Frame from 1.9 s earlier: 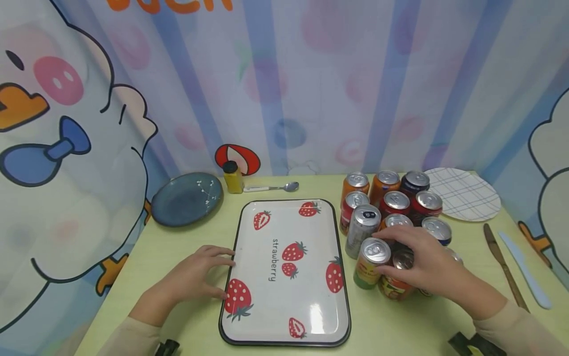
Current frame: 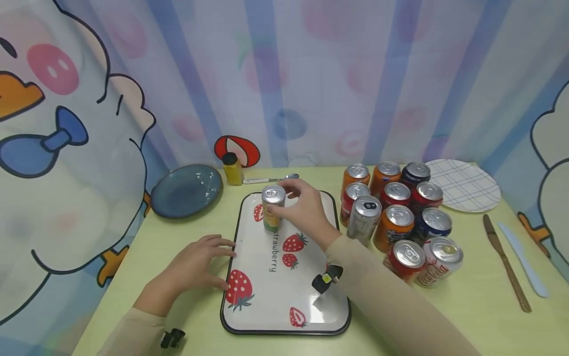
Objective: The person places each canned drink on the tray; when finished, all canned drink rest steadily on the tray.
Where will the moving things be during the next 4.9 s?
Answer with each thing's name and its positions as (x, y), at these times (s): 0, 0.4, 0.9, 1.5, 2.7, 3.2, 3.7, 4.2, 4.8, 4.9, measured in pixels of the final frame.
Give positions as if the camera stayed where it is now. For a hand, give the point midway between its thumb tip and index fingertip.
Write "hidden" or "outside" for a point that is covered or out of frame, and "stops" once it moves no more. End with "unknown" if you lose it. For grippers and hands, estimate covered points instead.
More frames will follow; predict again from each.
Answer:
slim yellow and green can: (273, 208) (260, 199) stops
red can with yellow label: (405, 260) (405, 260) (405, 260) (405, 260) (405, 260) (404, 260) (404, 262) (384, 264) (326, 251) (317, 245)
right hand: (273, 194) (260, 185) (258, 185) (280, 209) (385, 250) (399, 253) (396, 253) (380, 256) (321, 243) (312, 238)

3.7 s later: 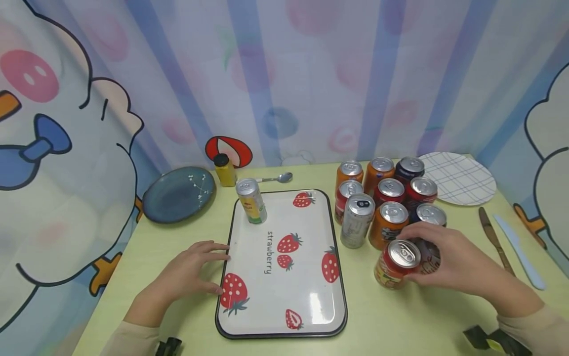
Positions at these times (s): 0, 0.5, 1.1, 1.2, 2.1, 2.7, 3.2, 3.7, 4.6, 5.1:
red can with yellow label: (397, 263) (376, 267) (318, 253) (309, 248) (281, 201) stops
right hand: (391, 251) (374, 255) (315, 245) (306, 239) (280, 191) (279, 189) (292, 209) (324, 247) (419, 247) (421, 247)

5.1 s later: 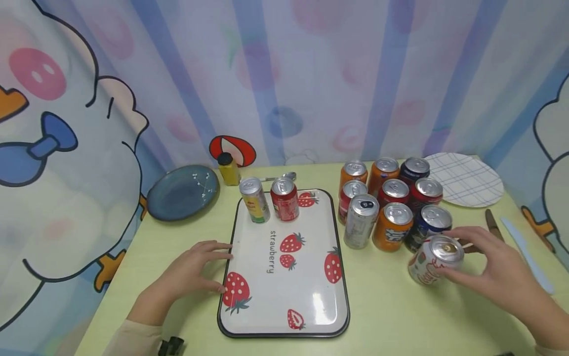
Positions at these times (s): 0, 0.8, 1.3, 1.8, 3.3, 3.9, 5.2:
silver Coca-Cola can: (435, 259) (399, 271) (330, 258) (305, 225) (311, 199) stops
right hand: (426, 249) (391, 259) (327, 246) (300, 215) (307, 186) (302, 195) (354, 206)

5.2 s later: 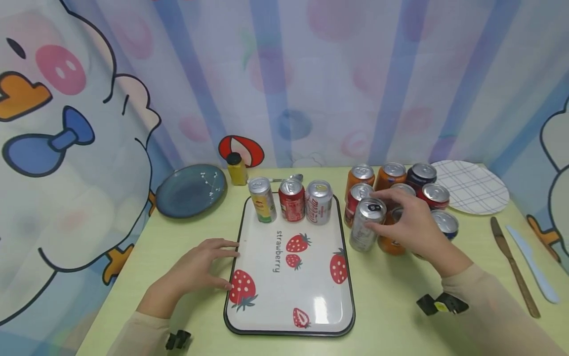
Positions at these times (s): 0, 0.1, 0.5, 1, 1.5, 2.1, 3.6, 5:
tall silver can with black tab: (366, 223) (366, 225) (351, 224) (298, 225) (267, 226) (260, 225) stops
orange Fanta can: (392, 235) (392, 235) (392, 235) (392, 235) (392, 235) (392, 235) (398, 229) (341, 229)
right hand: (361, 208) (361, 209) (346, 208) (296, 211) (264, 210) (259, 210) (394, 219) (336, 218)

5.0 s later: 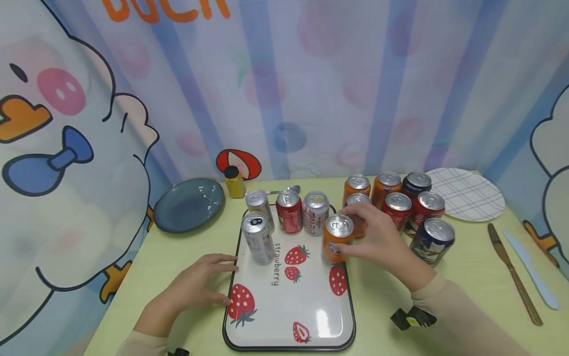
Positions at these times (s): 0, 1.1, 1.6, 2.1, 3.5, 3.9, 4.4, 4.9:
orange Fanta can: (338, 238) (292, 240) stops
blue Pepsi can: (431, 241) (431, 241) (431, 241) (430, 241) (381, 241) (342, 238) (325, 238) (324, 237)
right hand: (333, 227) (292, 228) (353, 226) (406, 221) (372, 229) (335, 226) (319, 227) (327, 224)

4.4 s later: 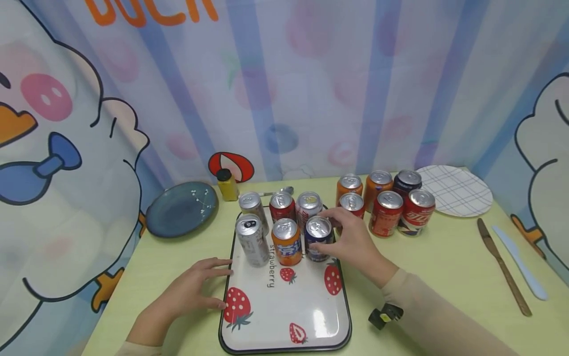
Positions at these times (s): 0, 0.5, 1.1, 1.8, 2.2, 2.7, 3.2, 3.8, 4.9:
red Coca-Cola can: (416, 212) (416, 212) (416, 212) (416, 212) (415, 222) (382, 245) (315, 267) (262, 276) (256, 279)
right hand: (313, 227) (321, 224) (386, 205) (406, 200) (405, 211) (372, 233) (308, 257) (257, 265) (310, 236)

